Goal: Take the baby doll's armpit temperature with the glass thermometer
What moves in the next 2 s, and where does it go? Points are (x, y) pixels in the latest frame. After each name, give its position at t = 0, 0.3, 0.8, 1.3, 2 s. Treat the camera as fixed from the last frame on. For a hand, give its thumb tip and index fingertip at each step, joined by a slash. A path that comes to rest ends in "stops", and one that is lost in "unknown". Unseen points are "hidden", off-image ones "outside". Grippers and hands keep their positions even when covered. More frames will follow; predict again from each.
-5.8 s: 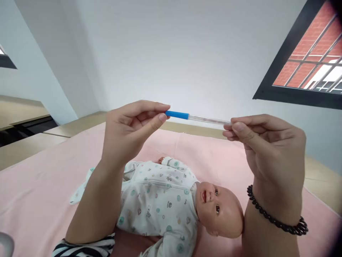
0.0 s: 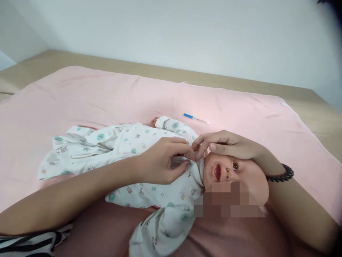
white patterned baby shirt: (163, 186) (162, 187) (162, 188) (160, 155) (161, 180)
left hand: (187, 163)/(196, 164) (186, 158)/(193, 162) (189, 160)/(184, 169) (192, 173)/(187, 178) (161, 162)/(159, 164)

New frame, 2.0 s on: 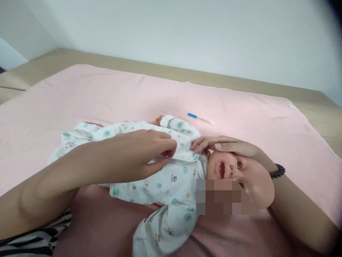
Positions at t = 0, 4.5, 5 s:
white patterned baby shirt: (166, 178) hidden (160, 196)

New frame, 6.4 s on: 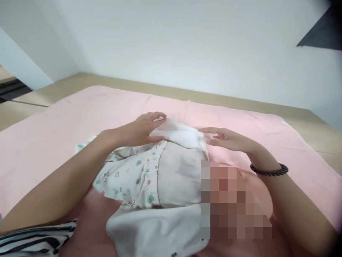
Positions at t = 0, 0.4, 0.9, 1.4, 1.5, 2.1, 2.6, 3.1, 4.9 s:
glass thermometer with blue end: (201, 133) (201, 133) (202, 130) (196, 148) (200, 146) hidden hidden hidden hidden
white patterned baby shirt: (168, 207) (169, 209) (169, 210) (169, 210) (169, 210) (169, 210) (169, 209) (170, 208) (169, 195)
left hand: (165, 138)/(169, 121) (166, 131)/(168, 126) (162, 132)/(160, 125) (161, 126)/(157, 112) (161, 124)/(159, 114) (162, 129)/(163, 124) (160, 128)/(162, 125) (156, 121)/(156, 121) unknown
right hand: (207, 142)/(196, 130) (214, 136)/(212, 136) (219, 128)/(219, 129) (208, 151)/(209, 151) (212, 149)/(212, 149) (203, 152)/(198, 150) (203, 146)/(192, 142) (204, 144)/(193, 142) (184, 220)/(190, 233)

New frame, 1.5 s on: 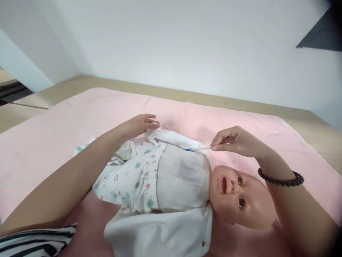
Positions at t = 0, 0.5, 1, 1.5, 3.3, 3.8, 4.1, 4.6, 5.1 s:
white patterned baby shirt: (168, 214) (169, 214) (169, 213) (169, 212) (169, 198) (161, 190) (163, 189) (166, 185) (166, 185)
left hand: (161, 126)/(158, 116) (161, 131)/(163, 126) (159, 130)/(162, 127) (155, 124)/(155, 123) unknown
right hand: (212, 152)/(212, 151) (203, 154)/(198, 153) (203, 148)/(192, 144) (203, 147)/(192, 144) (184, 225)/(190, 239) (203, 215)/(203, 229) (204, 174)/(209, 180) (234, 132)/(211, 133) (224, 128)/(195, 132)

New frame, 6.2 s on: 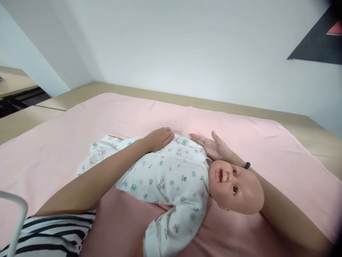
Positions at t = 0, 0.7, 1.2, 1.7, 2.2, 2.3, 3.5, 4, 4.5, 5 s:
right hand: (210, 132)/(191, 137) (214, 138)/(193, 137) (212, 133)/(191, 137) (215, 132)/(193, 137) (212, 136)/(190, 140) (215, 133)/(193, 137) (214, 133)/(193, 138) (209, 138)/(190, 143) unknown

